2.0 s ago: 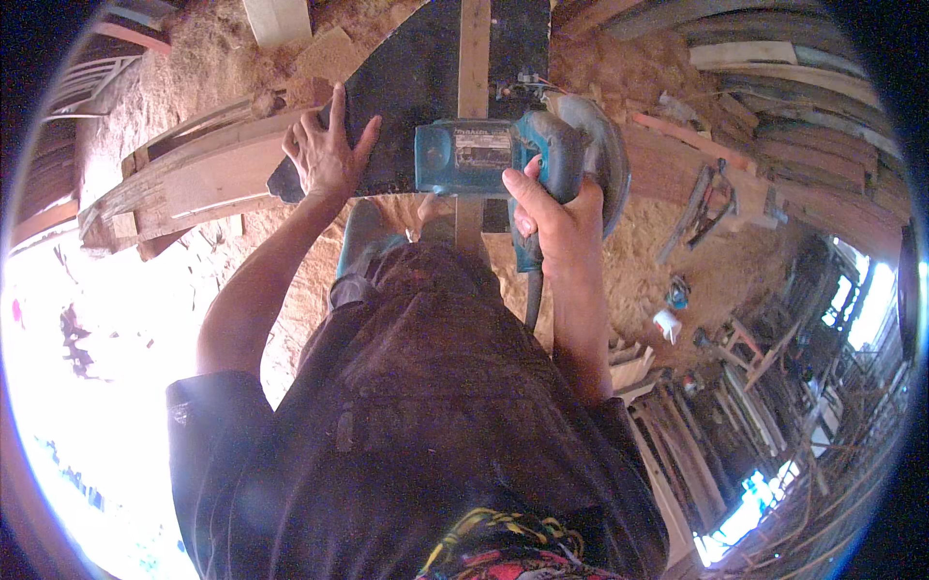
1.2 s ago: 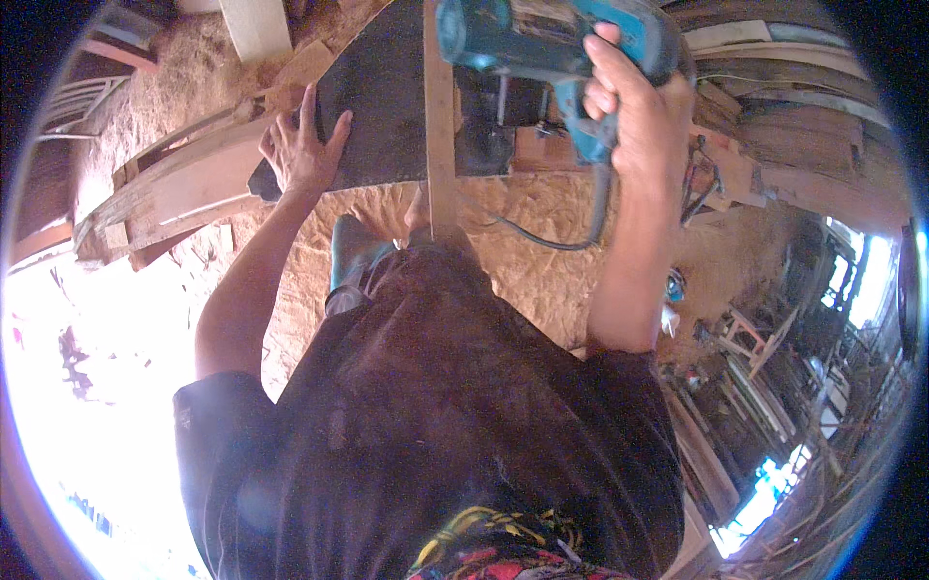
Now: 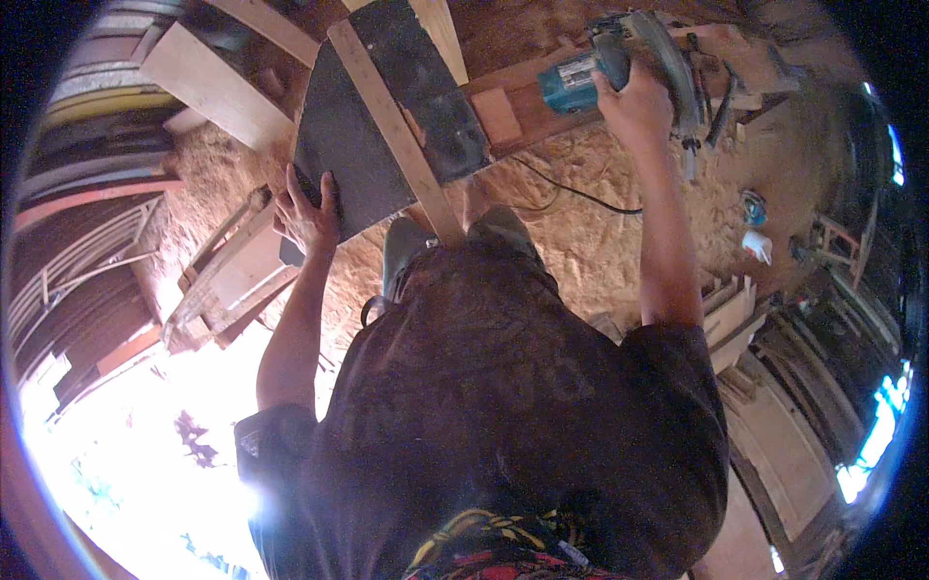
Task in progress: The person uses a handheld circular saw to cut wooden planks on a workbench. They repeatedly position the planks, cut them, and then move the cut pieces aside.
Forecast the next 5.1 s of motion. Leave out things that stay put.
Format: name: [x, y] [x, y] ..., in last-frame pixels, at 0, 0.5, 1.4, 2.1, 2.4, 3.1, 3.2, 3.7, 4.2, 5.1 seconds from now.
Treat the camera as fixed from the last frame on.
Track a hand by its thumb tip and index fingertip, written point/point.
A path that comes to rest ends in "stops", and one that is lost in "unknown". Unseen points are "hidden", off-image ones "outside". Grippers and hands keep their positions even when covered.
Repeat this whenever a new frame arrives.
teal circular saw: [621, 78] [620, 99] stops
black cutting guide board with wooden strip: [380, 130] [380, 122] [373, 131] [764, 135] [840, 217] [796, 212] [788, 200] [566, 126] [382, 132] [374, 123]
long light wooden plank: [250, 268] [250, 268] [250, 268] [360, 170] [358, 171] [338, 146] [336, 144] [264, 226] [217, 273] [220, 266]
left hand: [328, 177]/[286, 165] [331, 172]/[290, 161] [332, 169]/[288, 158] [369, 212]/[330, 166] [368, 213]/[331, 162] [309, 143]/[301, 139] [313, 144]/[302, 140] [312, 171]/[299, 155] [293, 187]/[291, 181] [295, 176]/[289, 164]
right hand: [595, 75]/[624, 71] [495, 121]/[520, 103] [422, 176]/[444, 151] [718, 225]/[715, 222] [760, 269]/[753, 265] [753, 301]/[744, 296] [751, 297]/[740, 295] [594, 241]/[592, 239] [428, 207]/[437, 208] [412, 189]/[423, 193]

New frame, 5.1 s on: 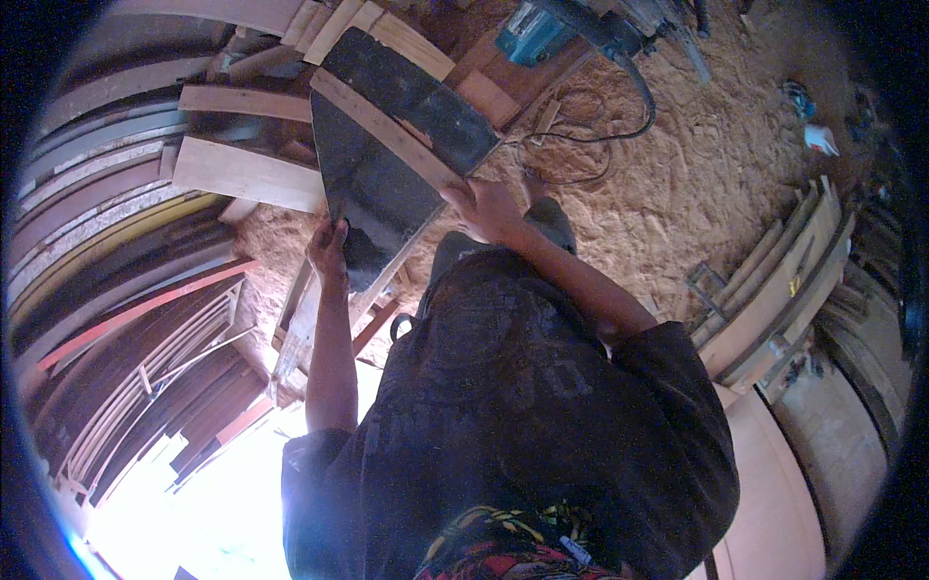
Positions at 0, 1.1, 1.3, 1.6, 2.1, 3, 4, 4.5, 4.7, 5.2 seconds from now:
teal circular saw: [584, 29] [584, 29] [584, 29] [584, 29] [584, 29] [584, 29] [530, 191] [480, 200] [464, 190] [438, 170]
long light wooden plank: [300, 319] [300, 321] [300, 322] [300, 322] [297, 322] [317, 307] stops
left hand: [341, 222]/[334, 214] [344, 227]/[337, 219] [343, 228]/[336, 220] [342, 224]/[337, 219] [342, 224]/[336, 219] [363, 209]/[331, 221] [366, 193]/[331, 211] [372, 194]/[337, 210] stops
right hand: [443, 195]/[459, 196] [443, 198]/[461, 200] [443, 198]/[460, 199] [443, 196]/[457, 198] [443, 194]/[457, 197] [549, 34]/outside [545, 197]/[545, 172] [496, 226]/[504, 206] [480, 212]/[491, 194] [457, 193]/[468, 175]

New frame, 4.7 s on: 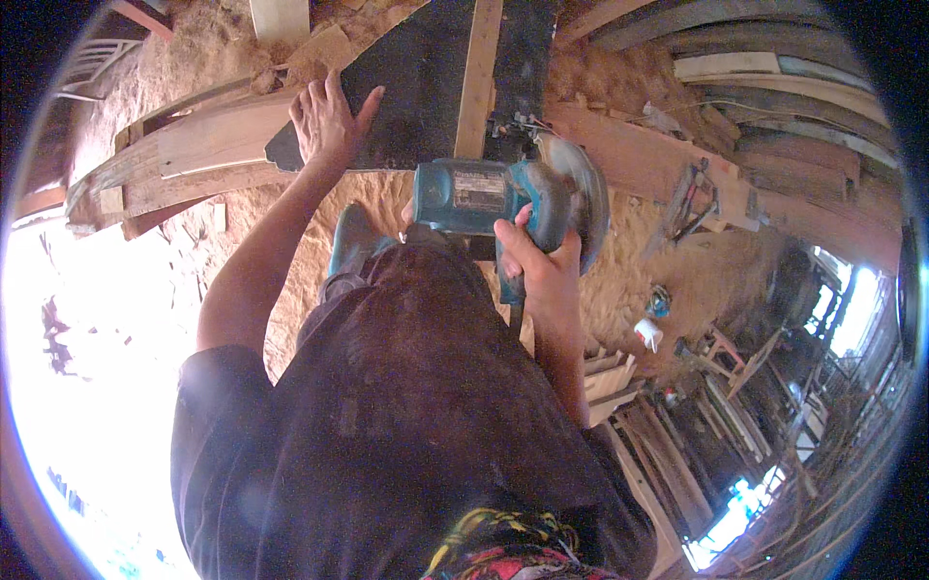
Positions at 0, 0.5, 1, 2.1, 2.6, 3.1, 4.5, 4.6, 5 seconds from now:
teal circular saw: [514, 197] [518, 170] [526, 138] [656, 117] [650, 158] [664, 174] [664, 174] [664, 174] [652, 160]
left hand: [380, 90]/[329, 67] [379, 95]/[331, 71] [379, 99]/[331, 73] [371, 95]/[328, 69] [363, 92]/[322, 68] [361, 90]/[318, 65] [354, 89]/[312, 67] [349, 90]/[308, 68] [361, 94]/[322, 70]
right hand: [502, 221]/[521, 217] [506, 193]/[526, 190] [514, 149]/[534, 149] [655, 122]/[664, 115] [638, 157]/[660, 154] [599, 150]/[625, 140] [519, 146]/[552, 149] [543, 156]/[580, 152] [633, 160]/[655, 165]

